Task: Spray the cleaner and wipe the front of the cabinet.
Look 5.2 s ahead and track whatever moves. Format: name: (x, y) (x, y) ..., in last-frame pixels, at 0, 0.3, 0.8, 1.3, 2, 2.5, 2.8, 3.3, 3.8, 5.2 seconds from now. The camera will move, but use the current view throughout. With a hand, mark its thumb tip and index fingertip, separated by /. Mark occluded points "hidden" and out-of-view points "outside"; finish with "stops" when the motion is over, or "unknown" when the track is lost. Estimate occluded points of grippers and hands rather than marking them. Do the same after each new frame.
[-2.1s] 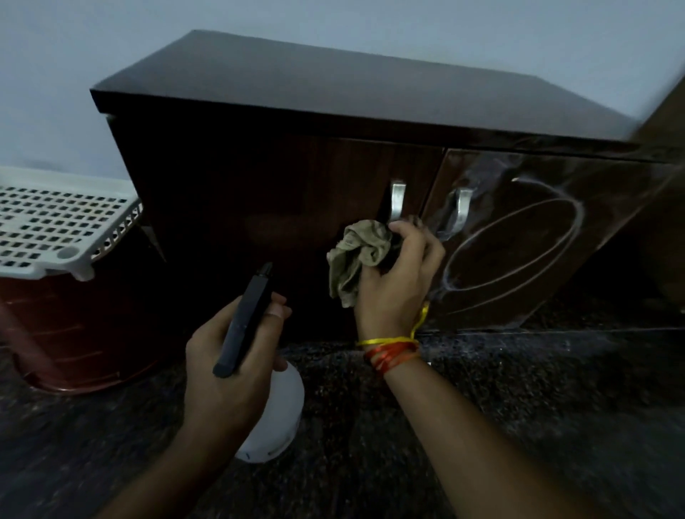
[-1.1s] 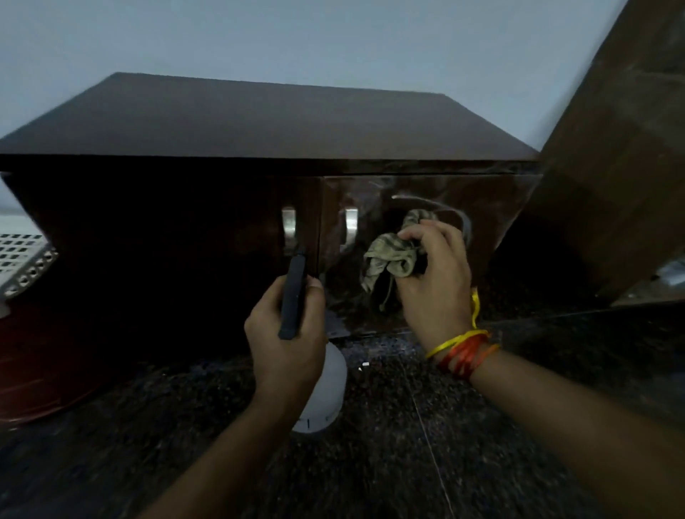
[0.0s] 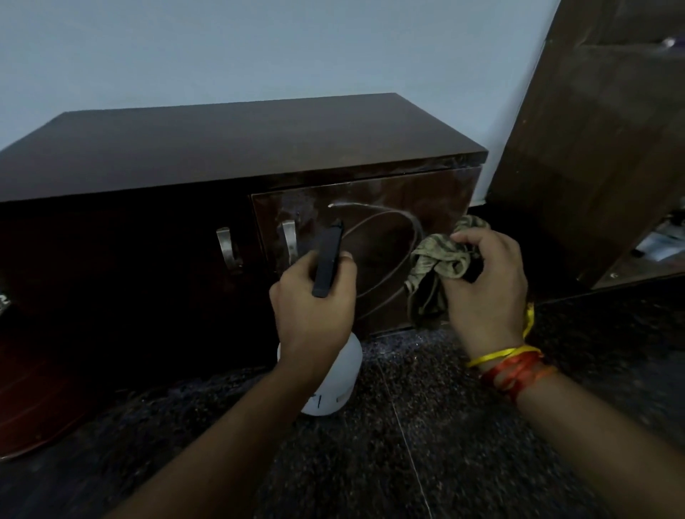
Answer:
white spray bottle with black nozzle: (326, 337) (350, 342) (371, 367) (366, 402) (284, 468) (246, 501) (256, 492) (283, 442) (244, 393) (288, 345)
green striped cloth: (441, 268) (453, 279) (458, 292) (463, 300) (421, 308) (391, 311) (397, 314) (380, 263) (340, 199) (412, 175)
left hand: (345, 249)/(346, 276) (373, 256)/(371, 283) (390, 284)/(384, 315) (404, 331)/(389, 362) (323, 387)/(313, 412) (285, 401)/(273, 428) (301, 407)/(288, 433) (302, 368)/(303, 391) (267, 326)/(274, 317) (292, 290)/(299, 287)
right hand: (446, 263)/(453, 237) (458, 276)/(465, 250) (464, 291)/(467, 264) (469, 295)/(474, 273) (428, 304)/(429, 279) (399, 306)/(396, 282) (404, 309)/(402, 284) (383, 266)/(386, 242) (304, 220)/(314, 173) (393, 210)/(423, 156)

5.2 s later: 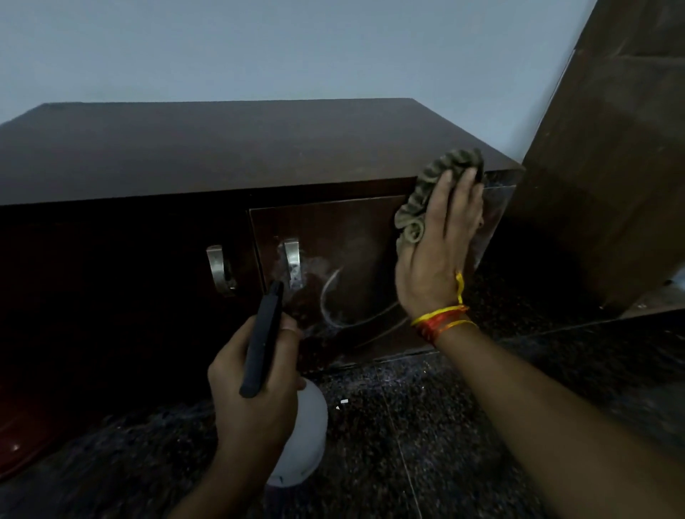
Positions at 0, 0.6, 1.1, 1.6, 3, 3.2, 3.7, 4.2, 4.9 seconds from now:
white spray bottle with black nozzle: (287, 401) (321, 365) (339, 352) (341, 356) (305, 358) (310, 367) (309, 368) (321, 368) (315, 370)
green striped cloth: (437, 193) (428, 200) (467, 209) (464, 215) (450, 248) (449, 234) (466, 251) (454, 276) (419, 326)
left hand: (294, 331)/(302, 325) (324, 286)/(336, 301) (340, 272)/(349, 281) (339, 276)/(353, 286) (301, 289)/(310, 289) (310, 293)/(320, 295) (309, 297)/(319, 293) (324, 298)/(330, 293) (311, 304)/(321, 307)
right hand: (413, 231)/(451, 172) (406, 237)/(435, 176) (440, 245)/(477, 191) (441, 243)/(478, 196) (431, 267)/(476, 235) (429, 259)/(475, 220) (447, 270)/(489, 246) (444, 290)/(482, 270) (431, 308)/(453, 310)

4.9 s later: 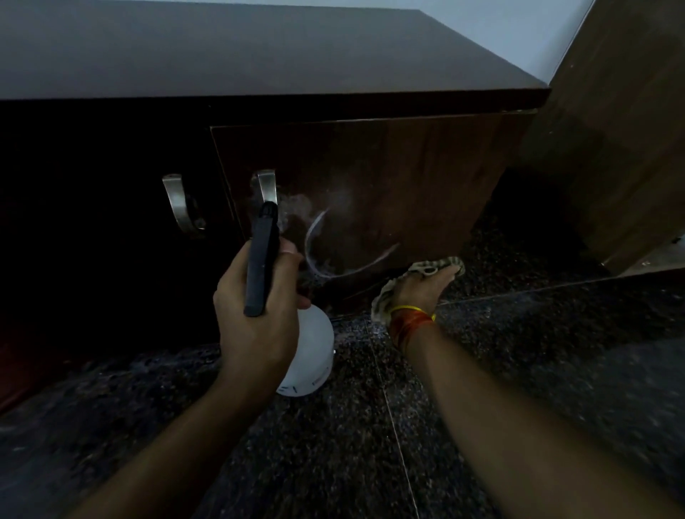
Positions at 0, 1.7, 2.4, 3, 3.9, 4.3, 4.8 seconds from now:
white spray bottle with black nozzle: (293, 319) (286, 322) (268, 339) (219, 358) (204, 380) (192, 384) (183, 381)
green striped cloth: (412, 278) (378, 282) (369, 225) (335, 221) (329, 212) (322, 226) (304, 220)
left hand: (289, 247)/(301, 251) (284, 249)/(293, 252) (264, 269)/(276, 275) (231, 270)/(235, 271) (208, 282)/(216, 297) (201, 290)/(202, 300) (189, 289)/(192, 302)
right hand: (426, 260)/(449, 263) (389, 262)/(414, 260) (357, 257)/(347, 204) (327, 257)/(300, 211) (323, 253)/(312, 195) (317, 268)/(309, 208) (314, 233)/(339, 173)

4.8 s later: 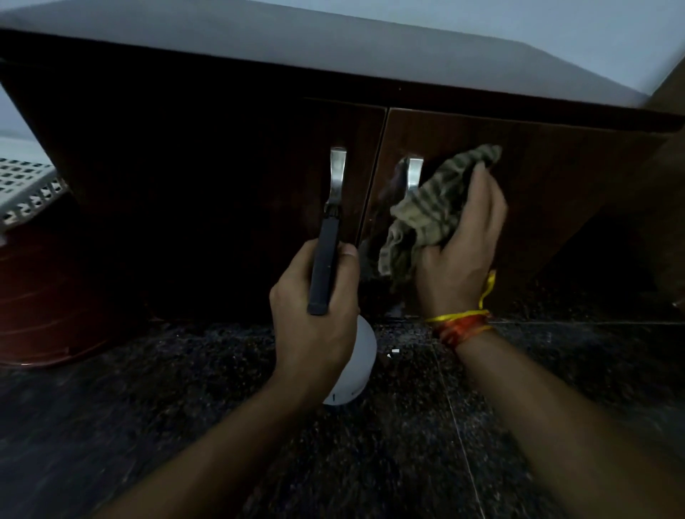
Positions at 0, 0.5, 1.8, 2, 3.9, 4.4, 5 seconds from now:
white spray bottle with black nozzle: (342, 329) (335, 335) (325, 343) (323, 343) hidden hidden (304, 343)
green striped cloth: (433, 208) (394, 184) (381, 269) (383, 275) hidden hidden (411, 301)
left hand: (354, 247)/(365, 257) (352, 257)/(359, 265) (341, 263)/(350, 277) (341, 263)/(348, 275) unknown
right hand: (439, 221)/(482, 167) (393, 206)/(389, 173) (375, 289)/(366, 249) (381, 291)/(367, 260) unknown

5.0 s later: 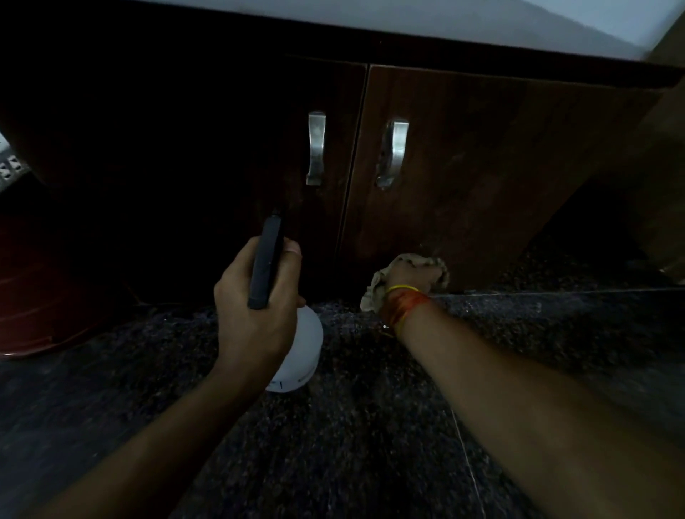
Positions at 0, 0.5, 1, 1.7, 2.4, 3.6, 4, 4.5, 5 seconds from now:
white spray bottle with black nozzle: (287, 319) (292, 319) (309, 316) (317, 314) (300, 311) (268, 316) (222, 319) (219, 320) (237, 335)
green striped cloth: (401, 276) (429, 241) (400, 190) (403, 169) (388, 168) (353, 221) (311, 157) (306, 163) (331, 231)
left hand: (298, 245)/(304, 257) (301, 245)/(309, 257) (318, 241)/(323, 256) (329, 237)/(336, 250) (310, 232)/(319, 244) (285, 220)/(297, 229) (236, 219)/(247, 234) (233, 228)/(246, 238) (252, 245)/(263, 249)
right hand: (403, 243)/(419, 258) (403, 249)/(451, 241) (410, 214)/(429, 149) (411, 190)/(440, 114) (388, 178)/(408, 152) (380, 219)/(390, 199) (321, 158)/(341, 109) (312, 170)/(328, 114) (337, 229)/(326, 197)

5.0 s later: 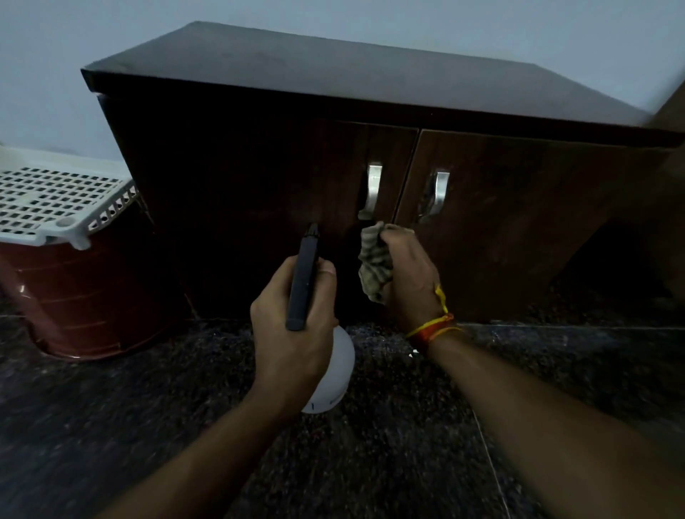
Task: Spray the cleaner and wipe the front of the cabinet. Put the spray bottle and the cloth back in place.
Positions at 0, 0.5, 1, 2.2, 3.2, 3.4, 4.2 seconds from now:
white spray bottle with black nozzle: (321, 340) (319, 337) (323, 345) (296, 173) outside outside outside
green striped cloth: (377, 260) (442, 238) (428, 278) (383, 235) outside outside (42, 177)
left hand: (335, 269)/(342, 273) (333, 259)/(341, 272) (338, 267)/(352, 280) (324, 93)/(289, 93) outside outside outside
right hand: (382, 258)/(374, 231) (457, 234)/(471, 207) (442, 263)/(462, 250) (393, 234)/(381, 201) outside (9, 44)/(10, 47) (39, 167)/(94, 165)

